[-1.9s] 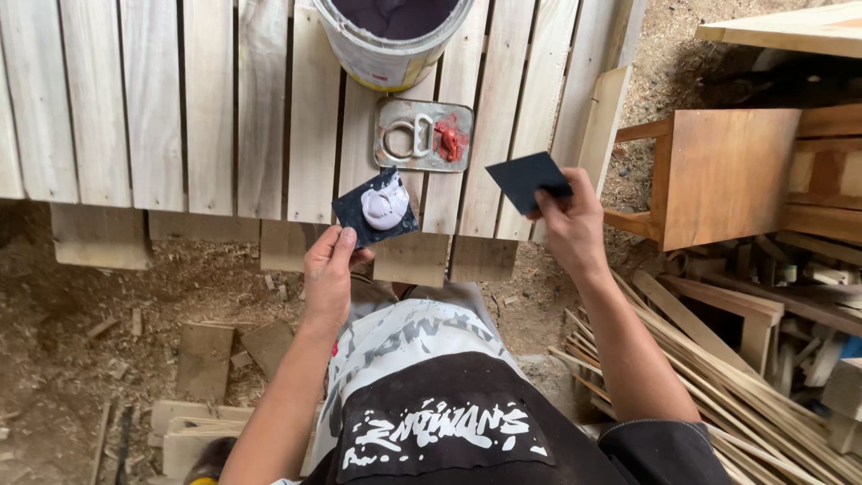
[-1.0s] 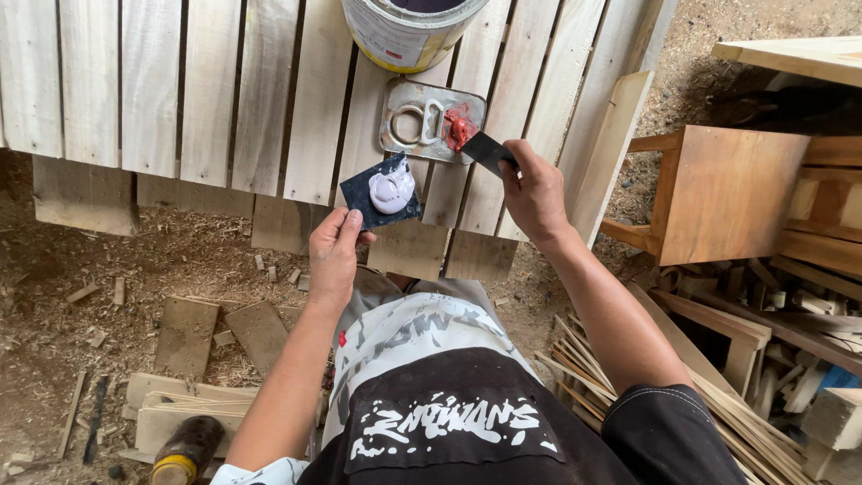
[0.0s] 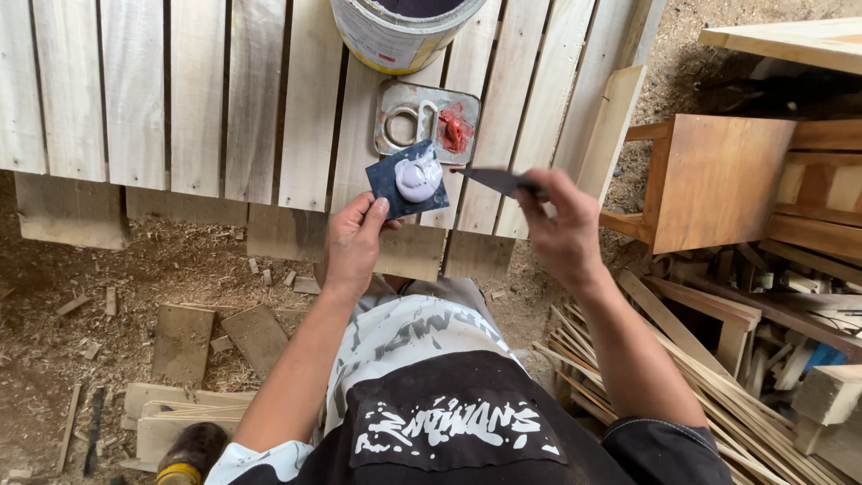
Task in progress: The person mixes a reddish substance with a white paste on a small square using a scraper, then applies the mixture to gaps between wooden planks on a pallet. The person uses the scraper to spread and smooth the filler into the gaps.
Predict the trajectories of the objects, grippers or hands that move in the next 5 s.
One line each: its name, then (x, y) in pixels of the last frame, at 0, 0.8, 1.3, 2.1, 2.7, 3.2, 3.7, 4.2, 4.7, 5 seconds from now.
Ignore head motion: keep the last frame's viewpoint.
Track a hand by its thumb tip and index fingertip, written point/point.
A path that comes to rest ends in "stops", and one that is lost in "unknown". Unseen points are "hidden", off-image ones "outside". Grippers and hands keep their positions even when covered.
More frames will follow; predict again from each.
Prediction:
dark square mixing plate: (408, 181) (413, 168) (421, 169) (390, 183) (388, 182) (389, 182) (408, 168) (380, 150) (357, 143) (354, 146)
dark flat scraper blade: (505, 182) (478, 207) (525, 179) (494, 154) (489, 156) (495, 160) (456, 183) (421, 169) (383, 166) (386, 165)
left hand: (385, 202)/(398, 206) (392, 190)/(405, 200) (395, 190)/(407, 199) (369, 206)/(381, 210) (366, 205)/(378, 210) (366, 202)/(378, 210) (382, 189)/(398, 199) (351, 174)/(373, 186) (330, 170)/(350, 182) (325, 174)/(345, 184)
right hand: (518, 189)/(517, 181) (500, 222)/(489, 208) (537, 190)/(541, 180) (506, 159)/(505, 154) (500, 163)/(501, 154) (505, 162)/(503, 156) (485, 198)/(475, 181) (443, 175)/(430, 167) (407, 173)/(391, 168) (406, 172)/(394, 170)

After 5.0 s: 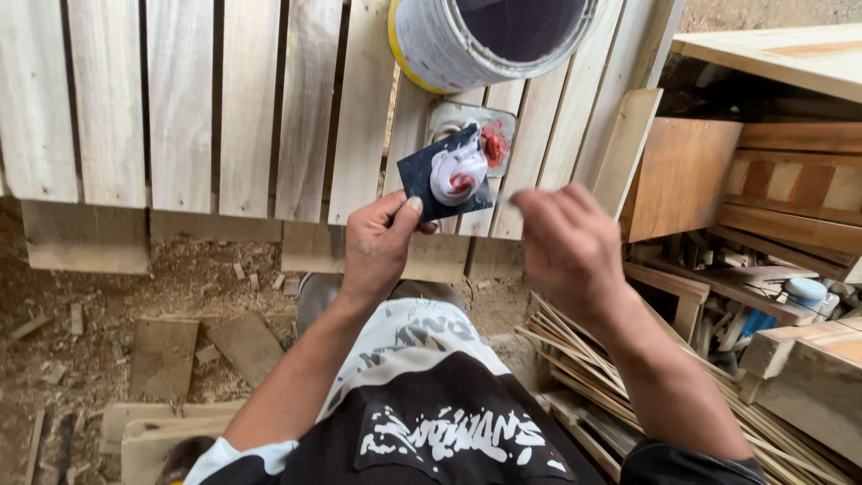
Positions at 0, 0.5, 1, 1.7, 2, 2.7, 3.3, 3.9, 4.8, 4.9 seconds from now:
dark square mixing plate: (446, 174) (446, 183) (455, 174) (478, 184) (476, 182) (458, 187) stops
dark flat scraper blade: (498, 198) (493, 208) (499, 206) (488, 237) (514, 219) (501, 220) (489, 221) (524, 190) (484, 216) (526, 198)
left hand: (419, 201)/(434, 208) (415, 205)/(434, 214) (423, 207)/(441, 210) (443, 214)/(454, 225) (443, 207)/(457, 213) (432, 218)/(437, 239) (428, 212)/(440, 222) (437, 231)/(446, 232) (430, 220)/(441, 231) (430, 224)/(439, 237)
right hand: (518, 204)/(509, 204) (523, 216)/(502, 207) (539, 207)/(519, 206) (537, 240)/(526, 242) (555, 219)/(537, 217) (535, 222)/(513, 215) (524, 217)/(515, 221) (549, 206)/(539, 211) (537, 222)/(528, 222) (545, 197)/(530, 202)

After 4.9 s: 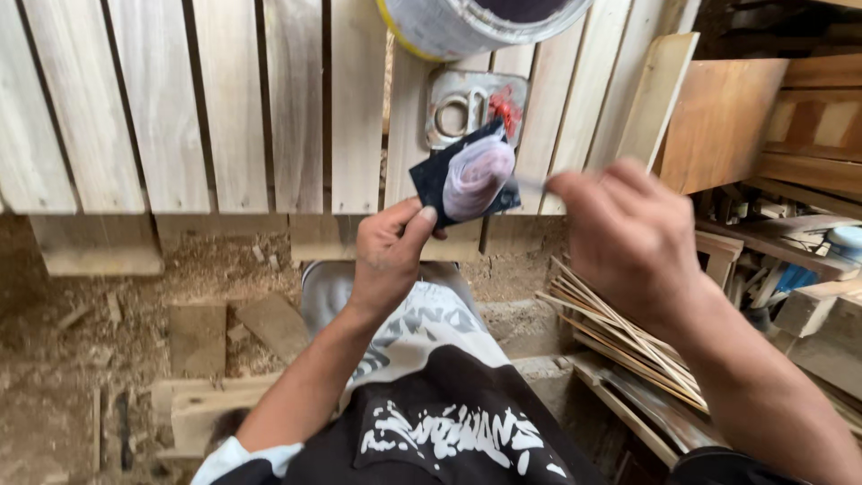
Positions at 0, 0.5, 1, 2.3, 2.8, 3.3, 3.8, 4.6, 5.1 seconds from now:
dark square mixing plate: (465, 172) (465, 158) (472, 157) (488, 158) (481, 157) (486, 170) (525, 183) (539, 206) (494, 202)
dark flat scraper blade: (533, 183) (520, 193) (526, 191) (527, 202) (537, 163) (580, 229) (625, 242) (687, 224) (571, 230)
left hand: (432, 213)/(443, 225) (434, 194)/(443, 212) (440, 204)/(451, 221) (456, 197)/(468, 209) (450, 204)/(458, 216) (447, 201)/(453, 215) (487, 209)/(497, 213) (507, 221)/(517, 222) (465, 218)/(479, 216)
right hand: (555, 181)/(538, 188) (550, 185)/(541, 193) (559, 189)/(542, 194) (591, 219)/(566, 205) (572, 172)/(548, 168) (606, 248)/(600, 233) (655, 249)/(645, 238) (687, 245)/(693, 225) (582, 245)/(568, 221)

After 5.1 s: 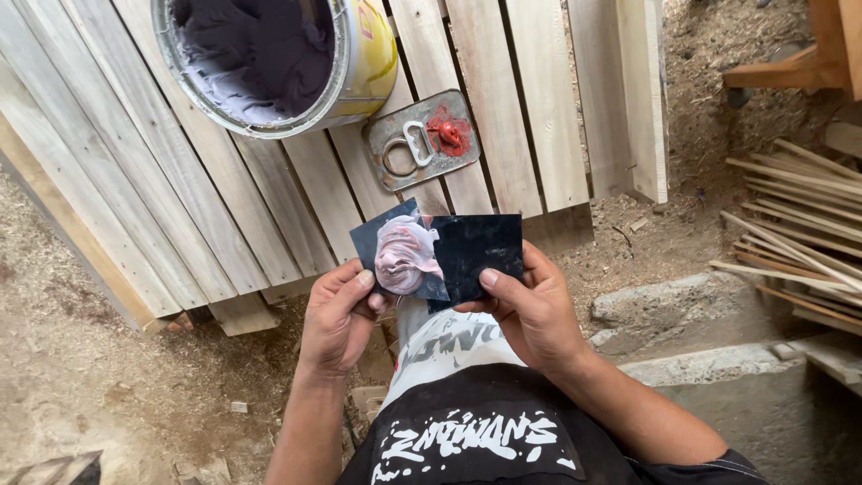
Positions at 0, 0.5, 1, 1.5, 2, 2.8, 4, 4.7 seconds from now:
dark square mixing plate: (399, 249) (402, 250) (399, 258) (386, 271) (387, 253) (372, 228) (409, 258) (353, 236)
dark flat scraper blade: (475, 259) (492, 264) (430, 245) (411, 232) (481, 264) (392, 280) (477, 199) (383, 272)
left hand: (364, 276)/(383, 268) (365, 280)/(379, 272) (368, 286)/(381, 294) (358, 300)/(368, 311) (367, 291)/(382, 300) (355, 273)/(369, 283) (377, 288)/(398, 287) (325, 269)/(339, 269)
right hand: (487, 273)/(477, 247) (505, 290)/(508, 263) (460, 255)/(431, 222) (442, 238)/(408, 208) (494, 270)/(491, 244) (423, 289)/(389, 282) (493, 205)/(487, 184) (423, 283)/(389, 279)

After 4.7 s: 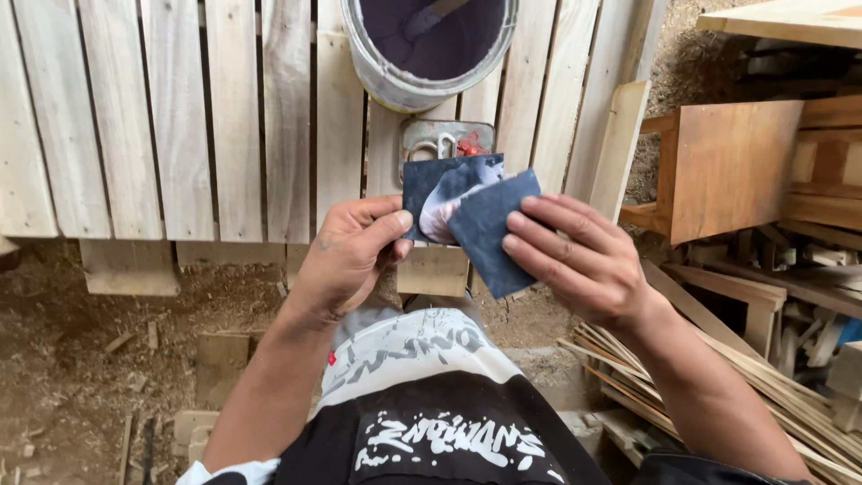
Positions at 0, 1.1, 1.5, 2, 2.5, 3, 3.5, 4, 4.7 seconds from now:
dark square mixing plate: (453, 198) (483, 226) (492, 228) (516, 258) (505, 225) (463, 213) (460, 220) (477, 223) (488, 184)
dark flat scraper blade: (502, 232) (562, 253) (616, 260) (561, 240) (584, 269) (573, 268) (536, 263) (549, 232) (532, 243)
left hand: (409, 220)/(423, 224) (434, 241)/(448, 233) (442, 243)/(456, 242) (468, 268)/(486, 262) (460, 254)/(472, 252) (424, 237)/(445, 238) (424, 241)/(443, 241) (447, 236)/(458, 244) (440, 204)/(468, 212)
right hand: (537, 249)/(512, 238) (563, 265)/(571, 245) (626, 263)/(634, 250) (576, 241)/(565, 211) (600, 271)/(606, 253) (586, 286)/(600, 272) (547, 276)/(559, 266) (558, 241)/(569, 225) (550, 259)/(540, 242)

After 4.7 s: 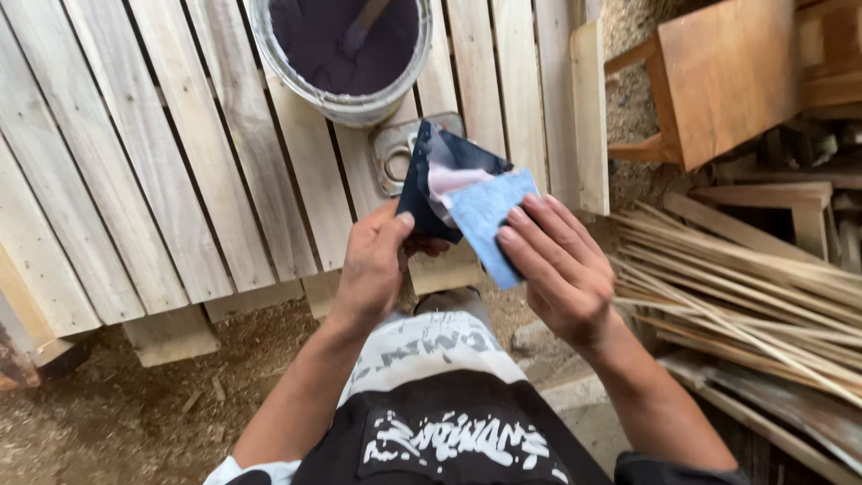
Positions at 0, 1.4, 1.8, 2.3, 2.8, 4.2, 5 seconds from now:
dark square mixing plate: (448, 179) (453, 188) (470, 182) (460, 171) (467, 174) (658, 301) (776, 223)
dark flat scraper blade: (497, 226) (498, 205) (500, 203) (510, 203) (505, 202) (692, 278) outside
left hand: (408, 210)/(438, 210) (450, 238)/(462, 210) (438, 220)/(463, 220) (424, 195)/(452, 187) (437, 200)/(461, 192) (651, 318)/(653, 294) (752, 249)/(757, 217)
right hand: (520, 236)/(502, 224) (517, 216)/(510, 202) (520, 226)/(515, 207) (543, 218)/(514, 200) (548, 226)/(521, 213) (703, 274)/(691, 256) outside

